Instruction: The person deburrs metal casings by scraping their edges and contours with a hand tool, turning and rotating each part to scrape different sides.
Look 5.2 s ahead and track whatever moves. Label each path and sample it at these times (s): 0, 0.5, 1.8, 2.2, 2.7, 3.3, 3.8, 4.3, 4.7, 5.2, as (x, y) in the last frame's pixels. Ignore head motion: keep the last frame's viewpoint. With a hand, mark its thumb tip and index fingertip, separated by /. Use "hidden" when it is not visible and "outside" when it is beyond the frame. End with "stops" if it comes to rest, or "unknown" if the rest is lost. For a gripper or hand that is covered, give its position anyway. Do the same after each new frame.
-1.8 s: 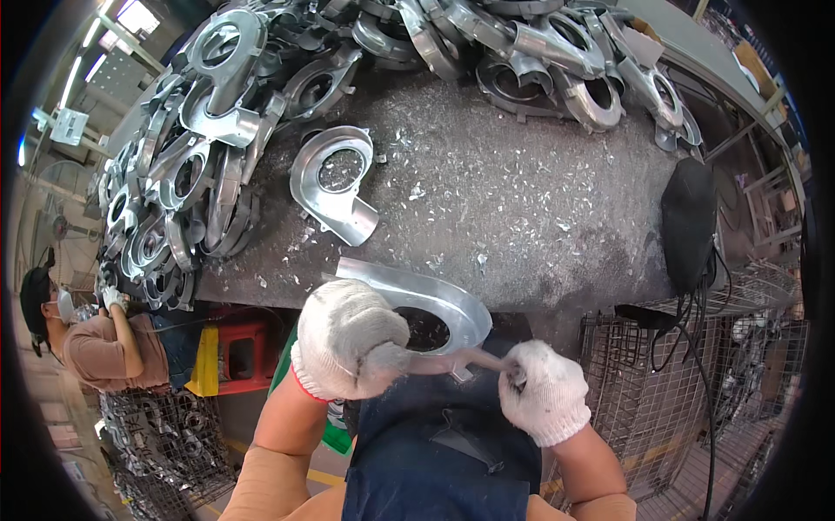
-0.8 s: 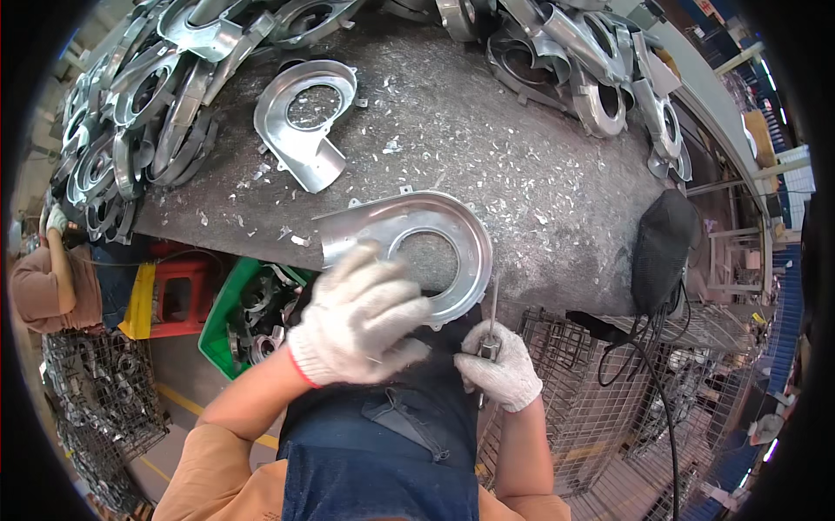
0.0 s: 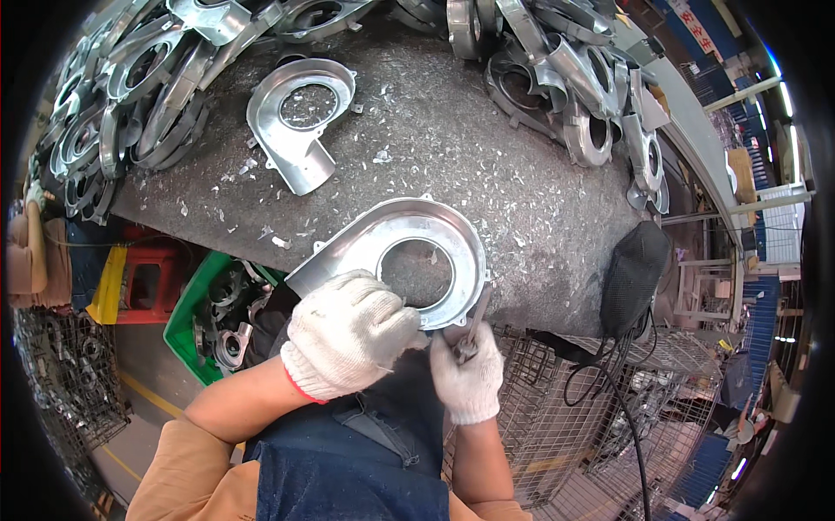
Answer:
silver metal casing: (398, 260) (388, 261) (383, 296) (401, 310) (395, 305) (392, 296) (390, 301) (396, 309) (390, 307) (390, 305)
metal deburring scraper: (472, 328) (463, 329) (428, 388) (428, 378) (432, 388) (431, 351) (434, 363) (457, 355) (454, 353) (432, 352)
left hand: (406, 342)/(408, 327) (407, 336)/(402, 328) (317, 341)/(334, 303) (292, 355)/(340, 325) (301, 364)/(338, 324) (320, 354)/(333, 319) (348, 383)/(344, 358) (372, 410)/(365, 377) (382, 402)/(388, 372) (382, 410)/(388, 377)
right hand: (439, 336)/(451, 332) (431, 337)/(443, 333) (426, 403)/(425, 391) (454, 392)/(445, 384) (431, 400)/(434, 392) (432, 353)/(439, 345) (407, 385)/(414, 375) (419, 366)/(424, 357) (414, 367)/(416, 351) (409, 362)/(421, 335)

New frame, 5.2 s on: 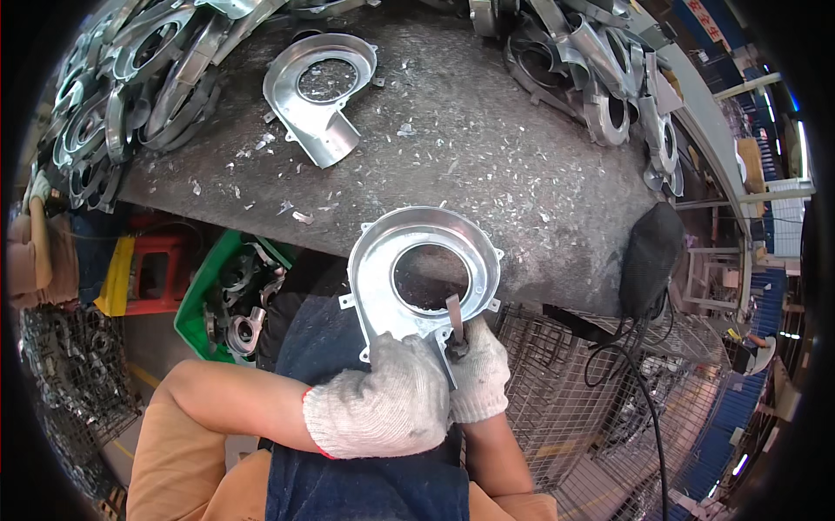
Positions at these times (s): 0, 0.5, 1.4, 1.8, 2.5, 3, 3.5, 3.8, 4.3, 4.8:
silver metal casing: (417, 280) (418, 277) (431, 279) (425, 274) (421, 272) (422, 274) (427, 275) stops
metal deburring scraper: (457, 331) (457, 341) (439, 359) (441, 347) (427, 357) (431, 350) (433, 350) (438, 348) (425, 359) (408, 353)
left hand: (409, 390)/(416, 355) (406, 388)/(406, 352) (386, 388)/(398, 344) (368, 379)/(389, 329) (376, 363)/(378, 324) (376, 364)/(382, 326) (367, 371)/(389, 330) (363, 381)/(391, 331) (366, 384)/(391, 334) (364, 359)/(380, 323)
right hand: (433, 341)/(445, 313) (440, 348)/(449, 325) (416, 399)/(409, 374) (418, 395)/(416, 373) (441, 401)/(452, 348) (391, 404)/(428, 340) (392, 388)/(426, 341) (402, 374)/(427, 346) (405, 382)/(415, 351) (401, 385)/(410, 360)

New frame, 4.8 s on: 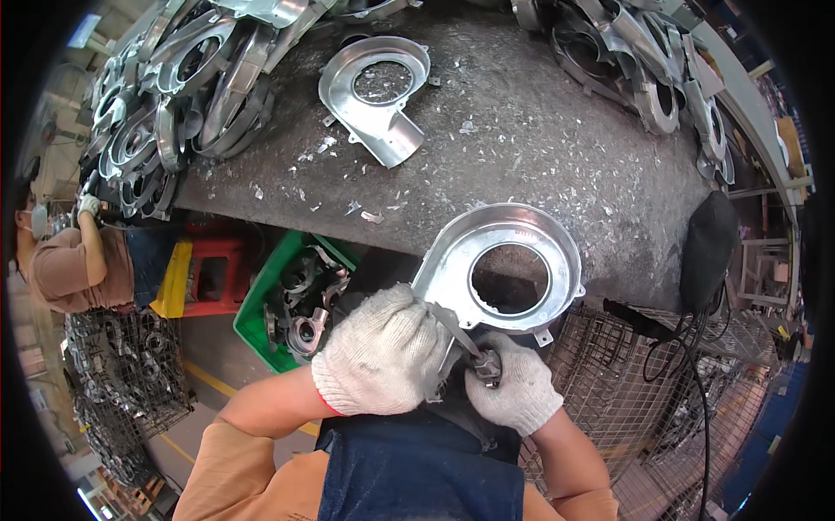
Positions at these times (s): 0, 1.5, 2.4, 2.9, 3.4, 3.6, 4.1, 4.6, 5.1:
silver metal casing: (496, 274) (489, 294) (399, 250) (256, 296) (271, 307) stops
silver metal casing: (372, 96) (372, 96) (372, 96) (372, 96) (378, 114) (385, 191) (395, 214) (400, 217) (427, 218)
metal deburring scraper: (474, 350) (479, 344) (457, 330) (525, 318) (508, 366) (519, 326) (500, 324) (491, 327) (507, 325)
left hand: (431, 355)/(449, 319) (414, 344)/(418, 323) (325, 302)/(321, 292) (232, 300)/(226, 289) (370, 170)/(368, 154) (384, 275)/(365, 256) (411, 312)/(402, 291) (404, 312)/(409, 292) (431, 314)/(423, 297)
right hand: (466, 382)/(475, 357) (441, 389)/(445, 358) (448, 391)/(452, 338) (495, 360)/(522, 306) (479, 383)/(513, 338) (507, 372)/(535, 322) (517, 381)/(512, 325) (514, 387)/(511, 329) (521, 381)/(521, 320)

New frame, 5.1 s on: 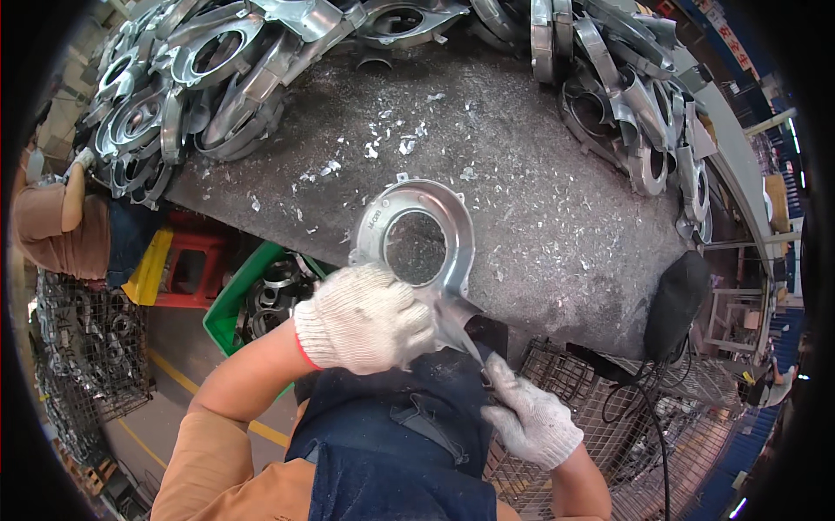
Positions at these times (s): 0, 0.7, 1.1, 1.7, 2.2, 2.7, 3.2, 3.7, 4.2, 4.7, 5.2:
silver metal casing: (417, 258) (452, 262) (447, 259) (450, 265) (451, 262) (454, 266) (455, 265) (457, 260) (463, 259) (459, 256) (436, 270)
metal deburring scraper: (478, 359) (507, 353) (504, 345) (476, 326) (455, 293) (476, 260) (512, 262) (516, 260) (522, 276) (542, 313) (493, 304)
left hand: (409, 345)/(404, 329) (430, 324)/(436, 273) (417, 285)/(411, 205) (411, 291)/(412, 207) (421, 302)/(413, 212) (424, 297)/(414, 210) (425, 298)/(415, 212) (439, 298)/(425, 243) (482, 324)/(461, 321) (435, 328)/(423, 305) (407, 338)/(372, 336)
right hand: (487, 412)/(492, 356) (508, 411)/(522, 350) (511, 398)/(499, 344) (502, 388)/(489, 330) (486, 359)/(477, 299) (501, 326)/(499, 269) (526, 325)/(527, 269) (527, 316)/(532, 257) (533, 327)/(535, 262) (521, 342)/(547, 306) (475, 333)/(496, 319)

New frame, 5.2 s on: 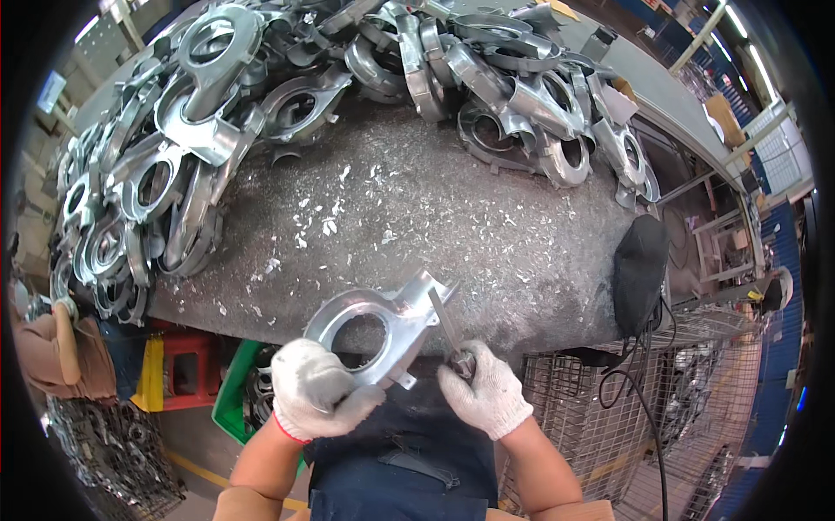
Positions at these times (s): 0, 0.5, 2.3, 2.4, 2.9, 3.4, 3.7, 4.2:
silver metal casing: (376, 332) (368, 335) (365, 346) (359, 347) (362, 352) stops
metal deburring scraper: (451, 341) (456, 353) (421, 374) (421, 363) (407, 457) (427, 423) (433, 418) (441, 411)
left hand: (375, 393)/(344, 398) (352, 395)/(334, 395) (371, 391)/(334, 399) (362, 388)/(331, 394) (341, 383)/(312, 393) (356, 387)/(320, 402) (356, 387)/(322, 401) (369, 397)/(330, 393)
right hand: (441, 371)/(460, 353) (446, 360)/(463, 351) (425, 384)/(435, 368) (425, 378)/(434, 363) (443, 454)/(435, 448) (444, 431)/(444, 419) (447, 428)/(449, 418) (470, 424)/(465, 412)

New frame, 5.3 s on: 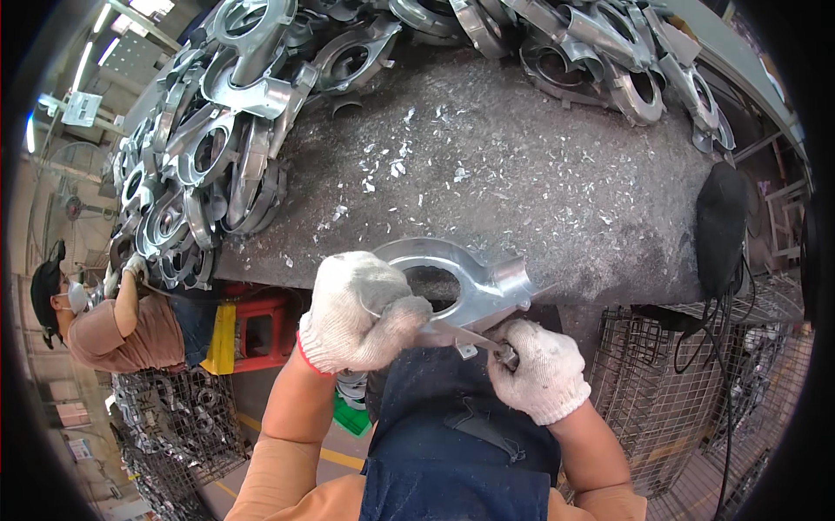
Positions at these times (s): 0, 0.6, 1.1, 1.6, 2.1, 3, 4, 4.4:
silver metal casing: (446, 292) (455, 289) (468, 292) (476, 269) (476, 279) (440, 297) (453, 287) (467, 238)
metal deburring scraper: (485, 344) (512, 365) (518, 353) (539, 316) (535, 344) (530, 335) (535, 328) (563, 327)
left hand: (412, 313)/(396, 319) (446, 321)/(429, 339) (479, 342)/(455, 351) (514, 360)/(501, 332) (462, 378)/(461, 349) (490, 374)/(465, 380) (477, 372)/(451, 369) (482, 354)/(472, 300)
right hand: (498, 351)/(506, 336) (496, 403)/(502, 386) (499, 373)/(511, 354) (511, 349)/(526, 335) (509, 366)/(523, 357) (516, 342)/(526, 333) (517, 339)/(525, 335) (529, 359)/(538, 351)

